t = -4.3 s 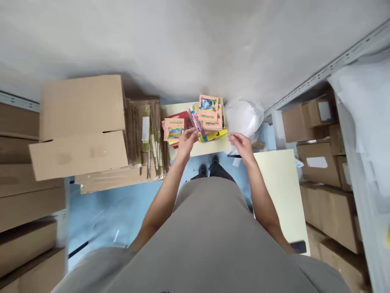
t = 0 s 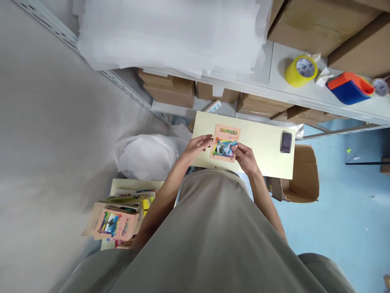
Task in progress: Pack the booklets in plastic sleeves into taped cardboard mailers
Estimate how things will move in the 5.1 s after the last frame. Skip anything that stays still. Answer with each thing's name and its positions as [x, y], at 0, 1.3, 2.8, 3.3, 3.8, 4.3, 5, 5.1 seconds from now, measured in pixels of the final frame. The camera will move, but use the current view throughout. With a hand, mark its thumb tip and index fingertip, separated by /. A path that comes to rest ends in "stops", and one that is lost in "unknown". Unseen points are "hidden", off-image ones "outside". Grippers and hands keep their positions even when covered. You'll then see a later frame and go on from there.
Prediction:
peach picture booklet: [225, 143] [243, 148] [249, 141] [246, 144] [213, 141] [203, 127] stops
left hand: [213, 141]/[213, 137] [249, 144]/[241, 142] [268, 153]/[263, 146] [261, 152]/[258, 149] [207, 144]/[209, 139] [192, 128]/[194, 125] [199, 51]/[194, 42] [198, 48]/[193, 43]
right hand: [232, 147]/[229, 147] [268, 145]/[263, 145] [260, 146]/[253, 145] [248, 150]/[243, 149] [219, 139]/[222, 142] [217, 132]/[219, 135] [211, 50]/[214, 51] [213, 53]/[215, 53]

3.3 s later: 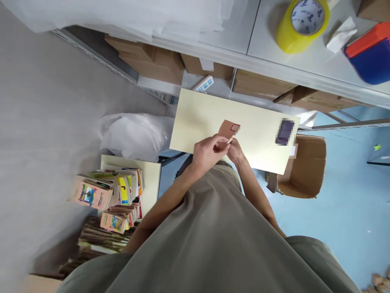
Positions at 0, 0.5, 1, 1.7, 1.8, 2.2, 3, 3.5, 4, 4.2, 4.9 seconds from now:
peach picture booklet: [228, 132] [197, 126] [187, 109] stops
translucent white plastic sleeve: hidden hidden hidden [153, 2] [157, 1] outside [210, 125] [234, 142] [231, 140] stops
left hand: [229, 145]/[227, 141] [182, 129]/[186, 123] [164, 110]/[169, 105] outside outside outside [205, 129]/[206, 114] [225, 144]/[220, 130] [223, 146]/[219, 130] [217, 150]/[217, 135] [184, 120]/[181, 112]
right hand: [219, 141]/[218, 139] [193, 125]/[199, 128] [193, 116]/[197, 119] outside outside outside [232, 135]/[235, 136] [251, 148]/[252, 149] [230, 150]/[237, 136] [231, 151]/[238, 138] [187, 129]/[191, 118]

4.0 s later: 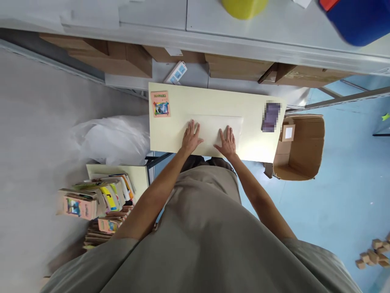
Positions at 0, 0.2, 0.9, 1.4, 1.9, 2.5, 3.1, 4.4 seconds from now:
peach picture booklet: [160, 103] [160, 103] [160, 105] [164, 107] [218, 130] [227, 133] stops
translucent white plastic sleeve: [213, 134] [213, 135] [212, 132] [212, 132] [212, 132] [212, 132] [212, 131] [235, 133]
left hand: [205, 141]/[199, 125] [201, 146]/[198, 130] [159, 118]/[155, 110] [158, 112]/[159, 116] [212, 136]/[211, 138] [215, 137]/[215, 135] [192, 135]/[189, 137] [245, 140]/[243, 141]
right hand: [214, 144]/[220, 129] [216, 146]/[222, 130] [164, 128]/[166, 115] [165, 119]/[171, 115] [222, 132]/[222, 134] [234, 138]/[235, 137] [230, 134]/[239, 129] [259, 130]/[254, 129]

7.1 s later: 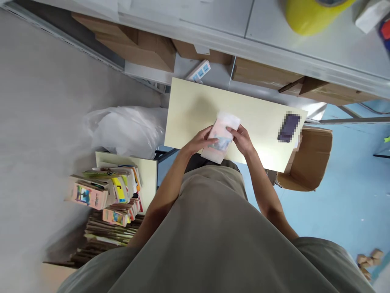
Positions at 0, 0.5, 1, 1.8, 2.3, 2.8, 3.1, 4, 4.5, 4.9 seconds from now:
peach picture booklet: [221, 137] [187, 113] [181, 109] stops
translucent white plastic sleeve: [221, 138] [187, 112] [181, 108] stops
large flattened cardboard box: [58, 275] [58, 275] [58, 275] [58, 275] [58, 275] [98, 276] outside outside [99, 280] [93, 276]
small cardboard mailer with white label: hidden hidden hidden hidden hidden hidden outside outside outside [109, 291]
left hand: [220, 141]/[221, 128] [181, 125]/[182, 121] [174, 127]/[174, 120] [147, 190]/[154, 191] [103, 269]/[108, 266] [132, 275]/[101, 281] outside outside outside [116, 279]/[101, 269]
right hand: [227, 127]/[227, 127] [185, 101]/[189, 100] [188, 95]/[187, 91] [152, 177]/[157, 173] [110, 248]/[121, 233] [99, 290]/[120, 270] outside/[112, 272] outside/[107, 286] [94, 285]/[94, 274] [154, 263]/[169, 243]

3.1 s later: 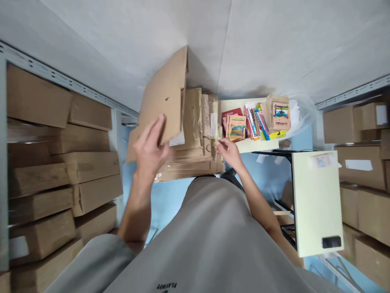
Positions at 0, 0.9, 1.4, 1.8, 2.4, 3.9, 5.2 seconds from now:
large flattened cardboard box: [160, 106] [139, 88] [172, 123] [180, 117] [180, 117] hidden hidden
small cardboard mailer with white label: [188, 126] [181, 134] [261, 139] [311, 180] [349, 223] [330, 208] [324, 205]
left hand: [173, 139]/[166, 119] [140, 144]/[136, 125] [193, 159]/[198, 143] [270, 169]/[269, 152] [343, 198]/[337, 189] [340, 197]/[330, 190] [339, 202]/[335, 199]
right hand: [214, 141]/[215, 145] [199, 142]/[207, 146] [288, 161]/[283, 153] [337, 209]/[329, 209] [368, 247]/[357, 243] [352, 232]/[336, 224] [347, 224]/[339, 220]

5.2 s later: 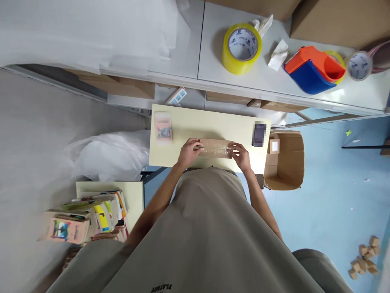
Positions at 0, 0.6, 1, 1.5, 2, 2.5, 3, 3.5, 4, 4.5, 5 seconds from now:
orange and blue tape dispenser: [314, 70] [314, 70] [314, 70] [310, 72] [305, 71] [245, 133] [239, 141] [226, 153] [237, 161] [222, 152] [218, 151]
left hand: [204, 147]/[203, 147] [202, 144]/[201, 144] [204, 139]/[202, 138] [260, 78]/[255, 79] [265, 107]/[261, 107] [237, 137]/[234, 132] [208, 150]/[209, 134] [193, 149]/[193, 150] [182, 147]/[185, 151] [199, 143]/[199, 147] [204, 148]/[201, 149]
right hand: [229, 150]/[227, 149] [231, 148]/[230, 149] [236, 146]/[234, 145] [301, 79]/[303, 67] [297, 81]/[309, 75] [237, 145]/[247, 136] [228, 157]/[236, 142] [214, 167]/[223, 150] [212, 166]/[233, 168] [196, 156]/[217, 160] [191, 155]/[209, 159]

